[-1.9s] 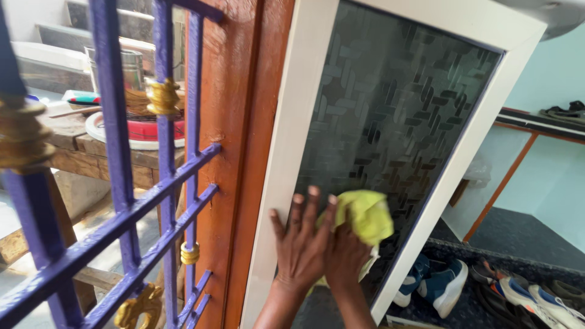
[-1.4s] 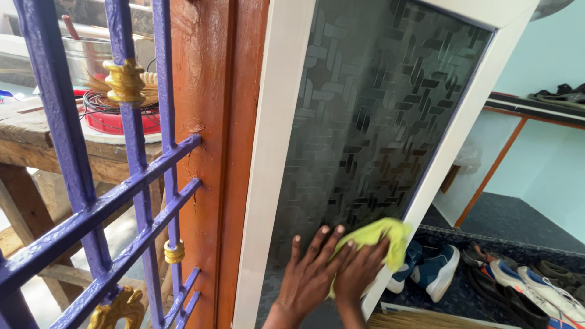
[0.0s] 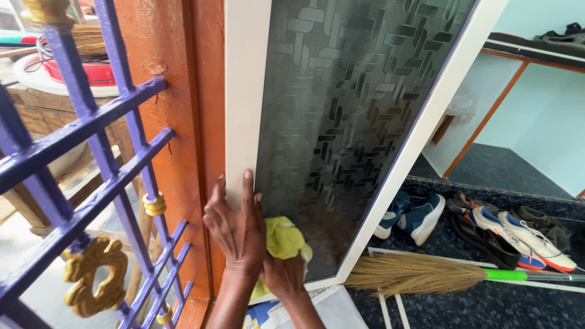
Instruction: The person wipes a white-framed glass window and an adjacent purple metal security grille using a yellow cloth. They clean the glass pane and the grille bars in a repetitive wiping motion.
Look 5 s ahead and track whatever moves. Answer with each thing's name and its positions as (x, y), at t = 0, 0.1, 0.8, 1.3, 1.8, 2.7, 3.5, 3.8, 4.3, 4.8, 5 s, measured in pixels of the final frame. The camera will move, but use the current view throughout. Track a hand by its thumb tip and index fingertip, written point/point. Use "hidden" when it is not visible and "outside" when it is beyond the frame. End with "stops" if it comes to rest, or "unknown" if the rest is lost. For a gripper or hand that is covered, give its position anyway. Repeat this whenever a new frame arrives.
yellow cloth: (284, 243) (285, 235) (290, 286) (337, 277) (255, 174) outside outside outside outside (454, 154) (529, 27)
left hand: (258, 197)/(247, 171) (251, 197)/(241, 173) (247, 204)/(236, 181) (251, 204)/(240, 182) (236, 216)/(221, 194) (284, 50)/outside unknown
right hand: (249, 255)/(258, 230) (255, 249)/(264, 225) (291, 301)/(284, 289) (366, 291)/(355, 287) (231, 199)/(233, 170) outside outside unknown

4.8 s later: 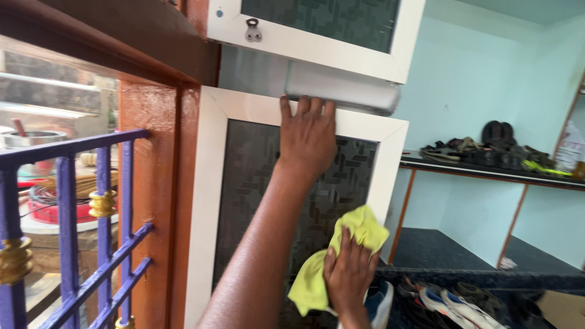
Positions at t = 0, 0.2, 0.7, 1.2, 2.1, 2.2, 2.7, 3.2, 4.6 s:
yellow cloth: (340, 256) (347, 197) (227, 201) (246, 185) (243, 214) (249, 184) (256, 258) (279, 230) (310, 199)
left hand: (321, 128)/(324, 100) (321, 126)/(325, 111) (330, 131)/(321, 104) (204, 228)/(179, 207) (260, 283)/(248, 256) (257, 260)/(240, 236) (262, 302)/(247, 276) (279, 298)/(265, 271) (301, 238)/(300, 208)
right hand: (332, 245)/(347, 225) (337, 188)/(357, 166) (213, 206)/(224, 177) (222, 190)/(221, 158) (224, 228)/(226, 200) (230, 198)/(235, 170) (242, 262)/(247, 236) (266, 239)/(278, 216) (316, 177)/(334, 158)

